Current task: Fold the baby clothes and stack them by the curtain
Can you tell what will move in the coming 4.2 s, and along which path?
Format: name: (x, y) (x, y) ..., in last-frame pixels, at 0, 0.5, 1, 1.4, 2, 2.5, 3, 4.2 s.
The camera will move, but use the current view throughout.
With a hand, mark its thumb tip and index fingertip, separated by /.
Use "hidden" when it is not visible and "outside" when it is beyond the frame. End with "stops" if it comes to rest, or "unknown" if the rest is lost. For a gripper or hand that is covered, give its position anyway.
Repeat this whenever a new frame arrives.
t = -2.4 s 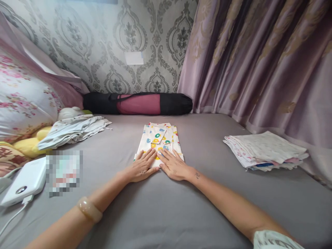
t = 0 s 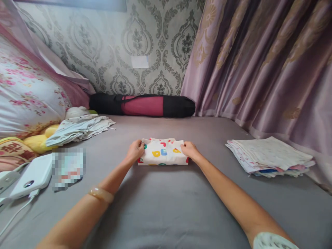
left hand: (143, 143)/(144, 147) (146, 141)/(145, 143) (145, 141)/(143, 143) (145, 140)/(143, 143) (159, 146)/(159, 140) (158, 146)/(156, 140) (156, 147)/(153, 140) (146, 146)/(147, 141)
right hand: (181, 146)/(181, 149) (181, 143)/(181, 143) (182, 143)/(182, 144) (182, 143)/(182, 143) (161, 146)/(160, 139) (164, 145)/(164, 139) (169, 145)/(172, 139) (151, 151)/(153, 143)

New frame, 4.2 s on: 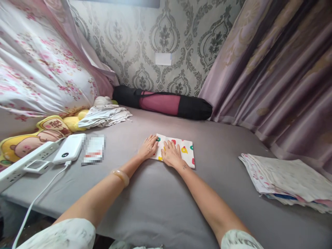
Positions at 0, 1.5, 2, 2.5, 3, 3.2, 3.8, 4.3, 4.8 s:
white baby garment with colorful letter print: (172, 150) (173, 150) (173, 150) (173, 151) (172, 150) (173, 150) (173, 151) (172, 149) (178, 129)
left hand: (157, 142)/(158, 137) (166, 144)/(166, 138) (169, 146)/(168, 141) (173, 151)/(171, 142) (175, 157)/(173, 146) (175, 151)/(172, 146) (166, 138)/(165, 137) (162, 136)/(163, 135) unknown
right hand: (161, 149)/(164, 141) (170, 144)/(171, 137) (173, 144)/(176, 138) (178, 148)/(182, 141) (177, 154)/(179, 145) (177, 151)/(178, 146) (183, 142)/(182, 141) (186, 142)/(184, 140) (195, 127)/(190, 125)

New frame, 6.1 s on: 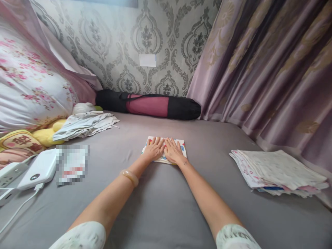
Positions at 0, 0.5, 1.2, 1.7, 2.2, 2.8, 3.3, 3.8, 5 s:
left hand: (163, 147)/(164, 140) (164, 146)/(164, 141) (165, 144)/(165, 139) (162, 145)/(159, 138) (159, 145)/(157, 140) (152, 143)/(152, 138) (144, 140)/(148, 136) (147, 141)/(148, 138) (151, 144)/(145, 147)
right hand: (165, 147)/(165, 140) (166, 147)/(165, 140) (166, 146)/(165, 140) (165, 145)/(173, 138) (168, 144)/(174, 139) (169, 147)/(173, 139) (158, 149)/(160, 142) (147, 151)/(147, 143) (181, 149)/(181, 151)

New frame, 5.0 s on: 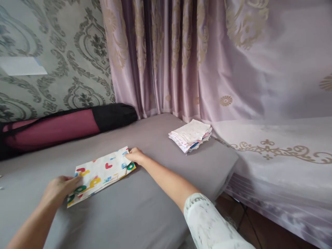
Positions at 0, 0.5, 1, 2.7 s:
white baby garment with colorful letter print: (102, 174) (107, 168) (163, 132) (191, 131)
left hand: (84, 174)/(76, 183) (95, 156)/(85, 165) (154, 130)/(151, 133) (184, 133)/(185, 135)
right hand: (125, 157)/(127, 159) (131, 155)/(134, 154) (176, 125)/(177, 125) (203, 124)/(203, 123)

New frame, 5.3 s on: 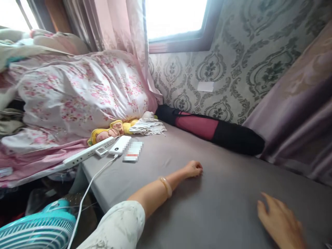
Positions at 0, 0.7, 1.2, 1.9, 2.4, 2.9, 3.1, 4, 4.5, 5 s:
white long-sleeved baby shirt with bear motif: (148, 126) (148, 126) (151, 125) (154, 126) (164, 130) (184, 151) (187, 155) (222, 175) (213, 183) (218, 178)
left hand: (201, 172)/(204, 172) (151, 132)/(151, 132) (139, 129)/(138, 129) (150, 120)/(150, 121) (173, 126)/(174, 128) (208, 152)/(207, 154) (213, 160)/(213, 163) (212, 159)/(211, 160) (216, 164)/(206, 170) (198, 152)/(197, 158)
right hand: (263, 200)/(258, 192) (194, 170)/(193, 168) (194, 170)/(193, 168) (194, 170)/(194, 168) (195, 171)/(194, 169) (209, 164)/(211, 156) (211, 164)/(208, 158) (239, 173)/(236, 177) (215, 167)/(210, 164) (235, 165)/(233, 168)

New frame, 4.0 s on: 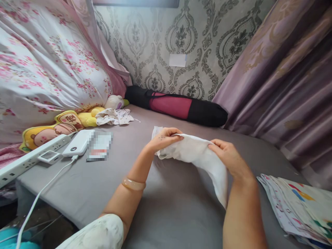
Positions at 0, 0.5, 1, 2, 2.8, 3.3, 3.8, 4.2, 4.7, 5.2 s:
white long-sleeved baby shirt with bear motif: (193, 152) (187, 160) (191, 154) (194, 155) (183, 153) (183, 144) (189, 131) (185, 128) (186, 132) (193, 135)
left hand: (184, 139)/(184, 140) (188, 142)/(180, 150) (172, 134)/(172, 139) (174, 135)/(173, 139) (163, 135)/(159, 136) (167, 103)/(165, 104) (172, 97)/(170, 98) (173, 91)/(170, 92) (176, 96)/(174, 99) (170, 95)/(170, 96)
right hand: (207, 147)/(205, 150) (187, 145)/(183, 144) (204, 139)/(203, 142) (207, 140)/(204, 142) (206, 152)/(202, 149) (227, 117)/(226, 121) (230, 109)/(229, 112) (229, 108)/(228, 113) (226, 110)/(223, 116) (246, 113)/(235, 113)

